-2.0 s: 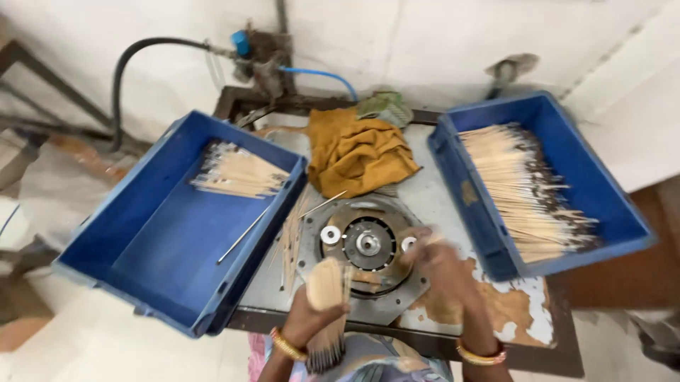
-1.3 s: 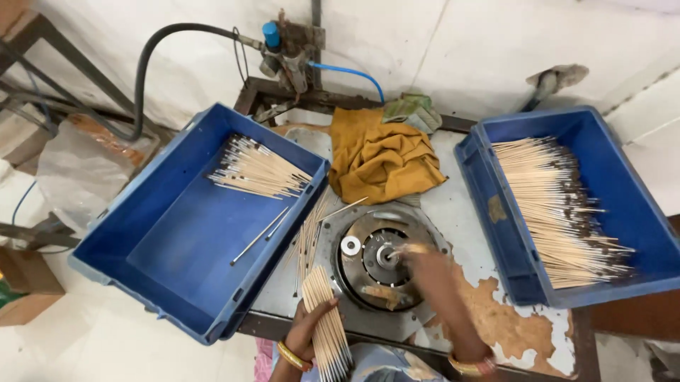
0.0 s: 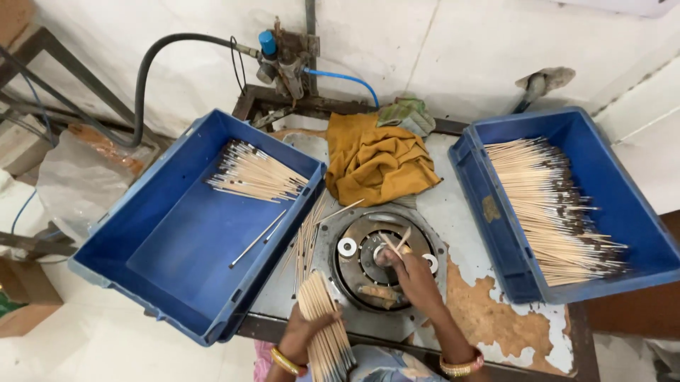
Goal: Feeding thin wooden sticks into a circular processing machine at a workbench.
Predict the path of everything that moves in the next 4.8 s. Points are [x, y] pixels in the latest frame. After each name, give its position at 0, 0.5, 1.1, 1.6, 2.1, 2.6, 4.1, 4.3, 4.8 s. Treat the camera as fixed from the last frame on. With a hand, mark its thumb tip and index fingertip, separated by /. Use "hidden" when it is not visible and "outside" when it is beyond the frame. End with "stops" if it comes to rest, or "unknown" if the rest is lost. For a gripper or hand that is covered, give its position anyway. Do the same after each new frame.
large bundle of thin wooden brush sticks: [325, 327] [322, 323] [330, 319] [315, 325] [327, 321] [323, 321] [321, 325] [316, 324] [321, 308]
small bunch of thin wooden brush sticks: [396, 250] [387, 247] [359, 295] [381, 253] [414, 270] [384, 250] [382, 256] [379, 258] [408, 246]
left hand: [335, 318]/[330, 303] [330, 299]/[324, 291] [344, 316]/[341, 294] [320, 307]/[319, 299] [347, 312]/[343, 297] [334, 313]/[328, 300] [322, 295]/[321, 291] [327, 313]/[325, 304] [338, 303]/[330, 287]
right hand: [391, 266]/[386, 262] [409, 257]/[404, 253] [364, 301]/[365, 286] [395, 265]/[397, 263] [398, 288]/[392, 281] [392, 265]/[392, 259] [395, 267]/[398, 266] [392, 268]/[394, 265] [410, 266]/[400, 260]

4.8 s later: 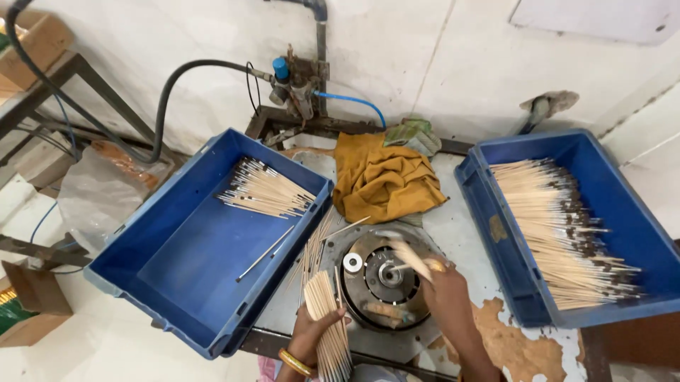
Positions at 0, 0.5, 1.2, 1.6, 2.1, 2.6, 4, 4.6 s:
large bundle of thin wooden brush sticks: [327, 324] [328, 333] [316, 337] [336, 333] [320, 336] [328, 324] [328, 335] [327, 327]
small bunch of thin wooden brush sticks: [414, 262] [393, 274] [383, 271] [372, 314] [384, 270] [423, 271] [388, 272] [383, 270]
left hand: [344, 318]/[336, 302] [342, 327]/[336, 313] [331, 328]/[325, 318] [355, 333]/[352, 313] [338, 329]/[332, 320] [348, 318]/[339, 300] [339, 333]/[334, 319] [335, 318]/[332, 310]
right hand: [417, 282]/[407, 276] [395, 286]/[393, 277] [397, 283]/[398, 275] [379, 324]/[378, 314] [399, 282]/[401, 276] [401, 294]/[398, 288] [397, 293]/[397, 286] [401, 283]/[403, 280]

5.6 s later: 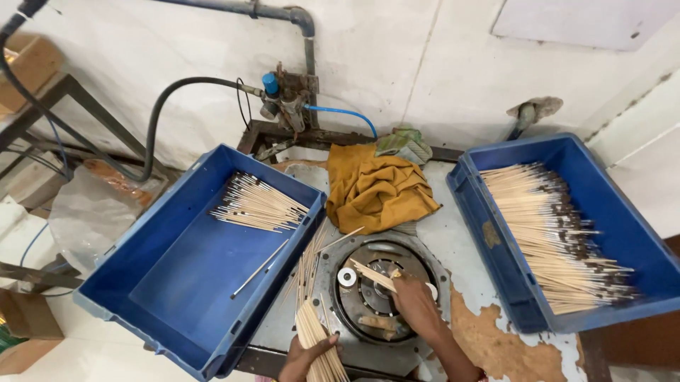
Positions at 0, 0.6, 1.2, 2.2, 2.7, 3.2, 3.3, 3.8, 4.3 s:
large bundle of thin wooden brush sticks: [318, 344] [327, 334] [336, 336] [334, 342] [326, 333] [329, 339] [331, 337] [330, 333] [336, 338]
small bunch of thin wooden brush sticks: [378, 278] [396, 271] [366, 305] [371, 323] [436, 281] [386, 275] [392, 281] [388, 280] [367, 320]
left hand: [336, 339]/[327, 330] [343, 327]/[337, 319] [351, 342]/[343, 314] [351, 349]/[347, 324] [343, 328]/[337, 317] [342, 337]/[336, 323] [347, 339]/[339, 320] [339, 322]/[332, 315] [354, 343]/[349, 316]
right hand: [394, 291]/[396, 282] [405, 296]/[404, 289] [373, 316]/[377, 311] [379, 323]/[371, 319] [415, 286]/[413, 284] [398, 292]/[398, 283] [393, 301]/[394, 294] [405, 290]/[407, 287] [377, 325]/[376, 318]

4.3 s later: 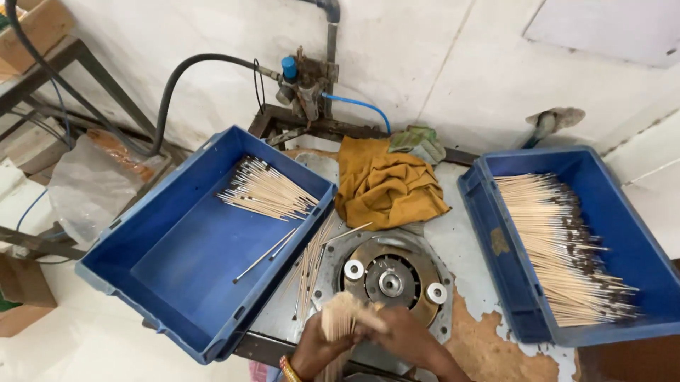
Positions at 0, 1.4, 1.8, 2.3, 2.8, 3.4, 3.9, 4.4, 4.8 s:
large bundle of thin wooden brush sticks: [336, 333] [340, 339] [319, 317] [326, 341] [328, 333] [333, 344] [326, 331] [343, 333] [326, 331]
small bunch of thin wooden brush sticks: [369, 317] [390, 312] [443, 284] [391, 280] [429, 284] [388, 301] [390, 278] [372, 319] [391, 278]
left hand: [354, 340]/[351, 312] [361, 347]/[363, 317] [336, 297]/[328, 292] [337, 333]/[335, 326] [347, 327]/[342, 314] [352, 344]/[346, 320] [339, 324]/[332, 313] [358, 344]/[355, 316] [344, 333]/[332, 319]
right hand: [378, 324]/[378, 317] [390, 329]/[388, 325] [431, 291]/[433, 283] [399, 288]/[401, 279] [405, 296]/[400, 280] [385, 314]/[384, 302] [401, 291]/[404, 283] [377, 319]/[376, 311] [403, 292]/[405, 282]

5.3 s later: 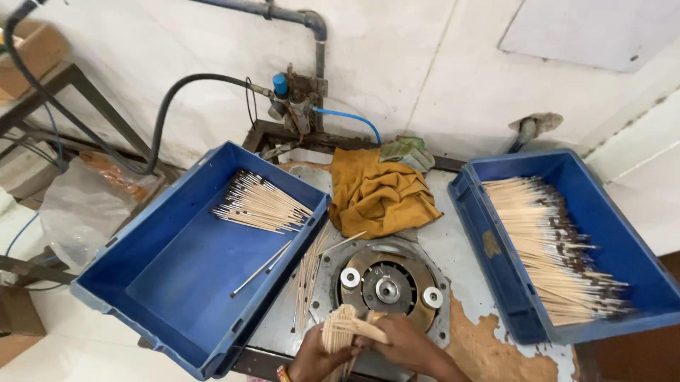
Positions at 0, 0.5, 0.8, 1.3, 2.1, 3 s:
large bundle of thin wooden brush sticks: [337, 340] [322, 341] [335, 334] [326, 341] [333, 353] [355, 367]
small bunch of thin wooden brush sticks: [367, 330] [383, 283] [371, 311] [383, 284] [385, 288] [407, 326]
left hand: [353, 347]/[348, 324] [331, 334]/[324, 327] [353, 344]/[345, 317] [336, 334]/[324, 328] [343, 333]/[340, 327] [373, 370]/[371, 352]
right hand: [368, 328]/[372, 322] [395, 295]/[399, 289] [373, 319]/[377, 313] [394, 296]/[399, 293] [397, 300]/[400, 291] [389, 327]/[392, 335]

